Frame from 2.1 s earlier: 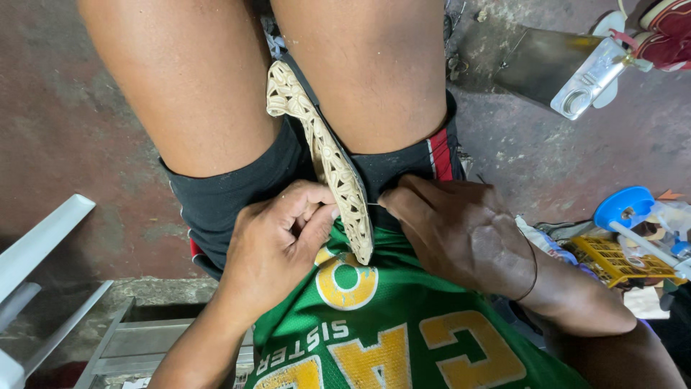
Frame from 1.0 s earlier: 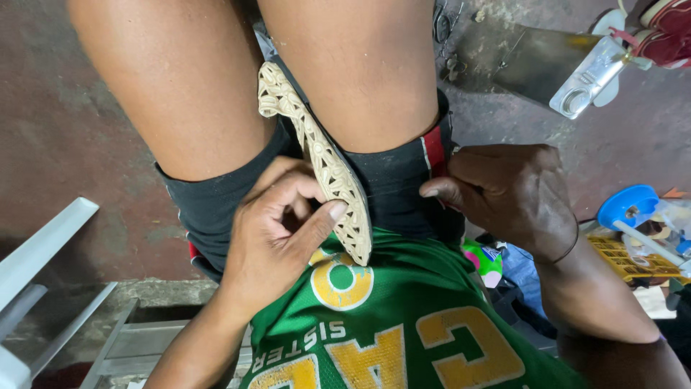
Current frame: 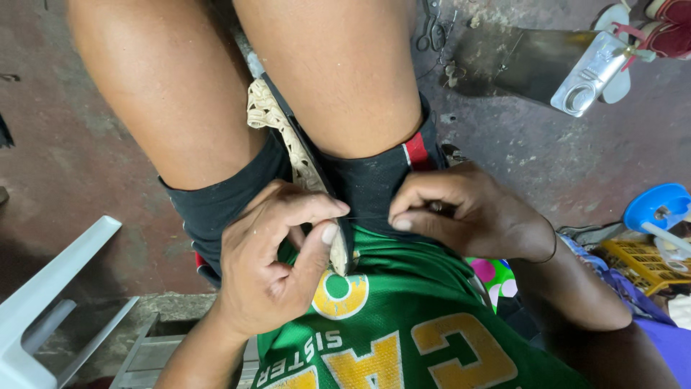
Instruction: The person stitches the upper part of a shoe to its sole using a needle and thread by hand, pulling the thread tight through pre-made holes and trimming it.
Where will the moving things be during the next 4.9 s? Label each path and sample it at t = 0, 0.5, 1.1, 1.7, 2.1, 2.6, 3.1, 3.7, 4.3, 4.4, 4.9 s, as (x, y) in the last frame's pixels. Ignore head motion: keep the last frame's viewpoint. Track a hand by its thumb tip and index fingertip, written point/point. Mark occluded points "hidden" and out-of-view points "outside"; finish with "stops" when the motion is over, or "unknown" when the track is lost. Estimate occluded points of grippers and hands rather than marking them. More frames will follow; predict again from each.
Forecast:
cream cut-out flat shoe with black sole: (306, 170) (312, 173) (306, 176) (314, 173) (302, 173) (316, 174) (320, 165) (320, 175) (333, 158) (333, 164) (321, 180)
stitching awl needle: (430, 207) (429, 185) hidden hidden hidden hidden (400, 209) (407, 209) (415, 209) (412, 216) (422, 215)
thin dark thread: (365, 218) hidden hidden (389, 256) (381, 257) (386, 203) (404, 208) (273, 214) (401, 196) (397, 205) (374, 219)
left hand: (329, 223)/(330, 204) (335, 241)/(352, 221) (364, 252)/(362, 192) (391, 262)/(365, 173) (386, 255)/(347, 158) (291, 192)/(288, 171) (323, 206)/(282, 236) (199, 206)/(184, 242) (353, 210)/(354, 195) (350, 213)/(351, 200) (334, 219)/(332, 225)
right hand: (397, 224)/(401, 220) (395, 193)/(402, 191) (422, 239)/(421, 233) (594, 66)/(592, 59) (503, 161)/(482, 147) (435, 192)/(412, 148) (357, 232)/(355, 165) (368, 229)/(359, 171) (378, 237)/(373, 170) (380, 251)/(376, 166) (371, 261)/(362, 177)

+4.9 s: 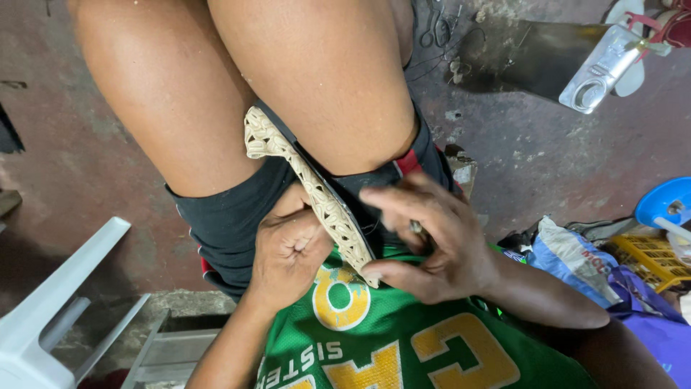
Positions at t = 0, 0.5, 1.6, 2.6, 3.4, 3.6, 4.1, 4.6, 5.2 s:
cream cut-out flat shoe with black sole: (315, 189) (318, 187) (316, 195) (283, 198) (297, 191) (304, 190) (300, 188) (298, 181) (297, 176)
stitching awl needle: (416, 226) (425, 208) hidden (333, 264) (334, 235) (339, 229) (339, 230) (333, 226) hidden
left hand: (329, 226)/(327, 233) (337, 237)/(329, 226) (328, 243)/(319, 243) (297, 264)/(311, 213) (298, 241)/(315, 210) (322, 235)/(325, 218) (325, 239)/(328, 220) (322, 240)/(329, 220) (300, 224)/(296, 219)
right hand: (365, 271)/(356, 187) (445, 195)/(432, 210) (381, 204)/(386, 227) (373, 267)/(346, 256) (370, 241)/(345, 225) (375, 232)/(348, 219) (381, 246)/(350, 224) (384, 239)/(348, 217) (388, 202)/(370, 196)

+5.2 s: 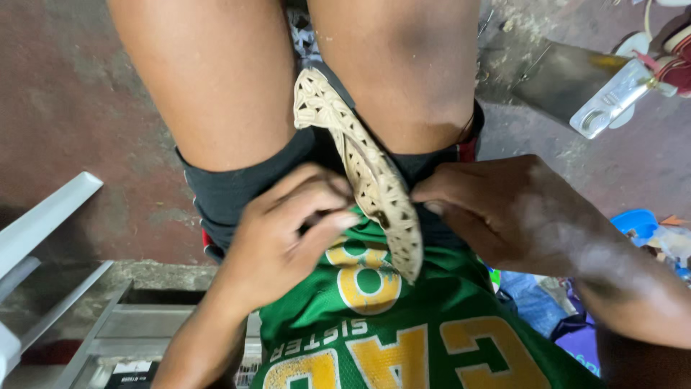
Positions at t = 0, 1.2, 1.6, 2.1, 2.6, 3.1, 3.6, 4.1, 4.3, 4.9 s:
cream cut-out flat shoe with black sole: (362, 165) (358, 163) (355, 171) (351, 172) (353, 167) (358, 169) (365, 172) (365, 174) (367, 178) (381, 172)
stitching awl needle: hidden (402, 204) (393, 212) (389, 219) (390, 212) hidden hidden hidden hidden hidden
thin dark thread: hidden hidden hidden hidden hidden hidden hidden (426, 202) (419, 212) (427, 236)
left hand: (346, 215)/(340, 209) (304, 232)/(292, 233) (315, 197)/(333, 194) (349, 219)/(361, 202) (357, 219)/(363, 210) (365, 222)/(371, 214) (410, 232)/(368, 197) (398, 233)/(358, 176) (424, 248)/(409, 211) (423, 246)/(441, 205)
right hand: (441, 204)/(424, 196) (431, 209)/(409, 198) (429, 221)/(406, 205) (426, 242)/(405, 216) (436, 237)/(407, 203) (406, 215)/(440, 218) (414, 215)/(470, 216) (464, 192)/(516, 206) (447, 231)/(504, 225) (483, 299)/(474, 289)

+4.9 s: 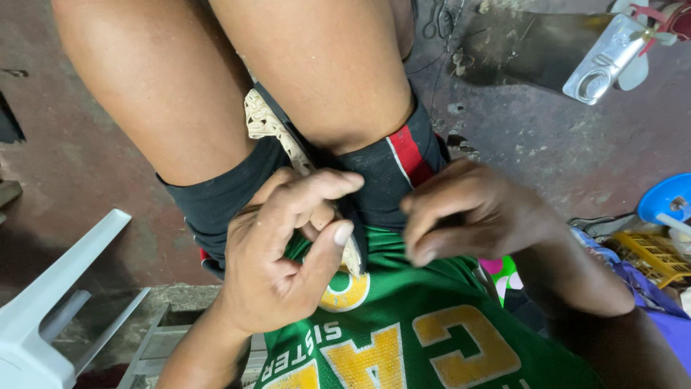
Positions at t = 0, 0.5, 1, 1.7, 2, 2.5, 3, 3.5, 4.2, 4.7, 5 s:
cream cut-out flat shoe with black sole: (297, 160) (280, 152) (274, 147) (265, 136) (304, 173) (300, 162) (300, 160) (301, 168) (302, 174) (302, 181) (308, 191)
stitching awl needle: hidden (433, 183) (423, 184) (412, 185) (408, 186) (371, 183) (365, 182) (379, 180) (408, 177) (361, 158) (350, 159)
thin dark thread: (343, 211) (348, 224) (368, 238) (359, 223) (362, 194) (358, 182) (351, 188) (345, 194) hidden hidden hidden
left hand: (346, 221)/(346, 178) (367, 239)/(357, 155) (367, 243)/(332, 136) (365, 223)/(321, 127) (262, 189)/(261, 170) (308, 210)/(279, 231) (150, 211)/(150, 203) (318, 204)/(311, 204) (316, 214)/(317, 201) (326, 227)/(330, 224) (323, 241)/(330, 236)
right hand: (417, 265)/(417, 259) (378, 212)/(384, 206) (542, 48)/(551, 44) (391, 205)/(372, 162) (398, 200)/(381, 138) (341, 227)/(334, 152) (341, 222)/(328, 154) (386, 255)/(370, 146) (400, 146)/(399, 176) (337, 177)/(350, 196) (324, 185)/(349, 200)

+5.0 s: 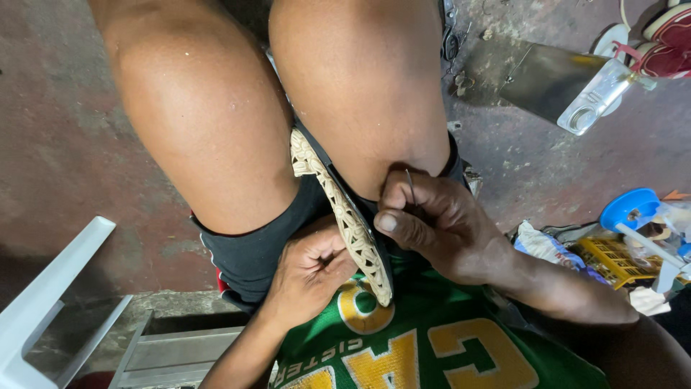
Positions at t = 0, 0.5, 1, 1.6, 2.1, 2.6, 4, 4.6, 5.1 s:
cream cut-out flat shoe with black sole: (343, 211) (340, 200) (321, 202) (319, 196) (327, 199) (334, 206) (358, 183) (362, 178) (361, 184)
stitching awl needle: (412, 194) (396, 222) (362, 258) (355, 249) (365, 236) (365, 245) (405, 217) (413, 204) (411, 210)
left hand: (353, 259)/(360, 256) (357, 233)/(353, 221) (315, 257)/(323, 196) (327, 251)/(333, 209) (339, 249)/(341, 220) (356, 256)/(353, 227) (144, 244)/(106, 233) (337, 249)/(331, 243) (170, 213)/(168, 226)
right hand: (388, 220)/(405, 232) (405, 211)/(398, 235) (406, 262)/(383, 243) (400, 255)/(366, 236) (406, 238)/(372, 224) (402, 252)/(364, 234) (422, 222)/(411, 209) (425, 211)/(417, 200) (426, 209)/(415, 202)

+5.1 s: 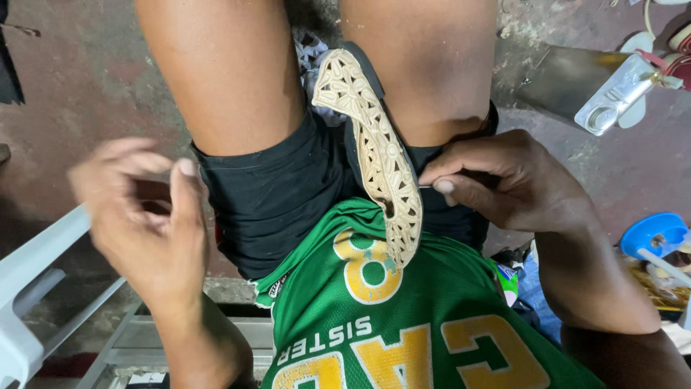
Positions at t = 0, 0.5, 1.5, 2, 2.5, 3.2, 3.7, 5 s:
cream cut-out flat shoe with black sole: (378, 153) (378, 154) (355, 159) (358, 165) (358, 162) (351, 136) (360, 154) (359, 135)
stitching awl needle: (425, 187) (426, 188) (387, 193) (393, 196) hidden hidden (434, 226) hidden
thin dark thread: hidden hidden hidden hidden hidden hidden (381, 215) (399, 232)
left hand: (188, 158)/(184, 171) (382, 203)/(369, 191) (355, 201)/(364, 193) (355, 206)/(364, 195) (398, 226)/(345, 167) (421, 214)/(423, 182) (371, 216)/(377, 177) (413, 231)/(422, 119)
right hand: (441, 187)/(430, 179) (442, 188)/(430, 178) (419, 202)/(402, 186) (402, 202)/(425, 203) (409, 205)/(465, 200) (433, 209)/(494, 201) (403, 240)/(405, 216) (508, 159)/(503, 137)

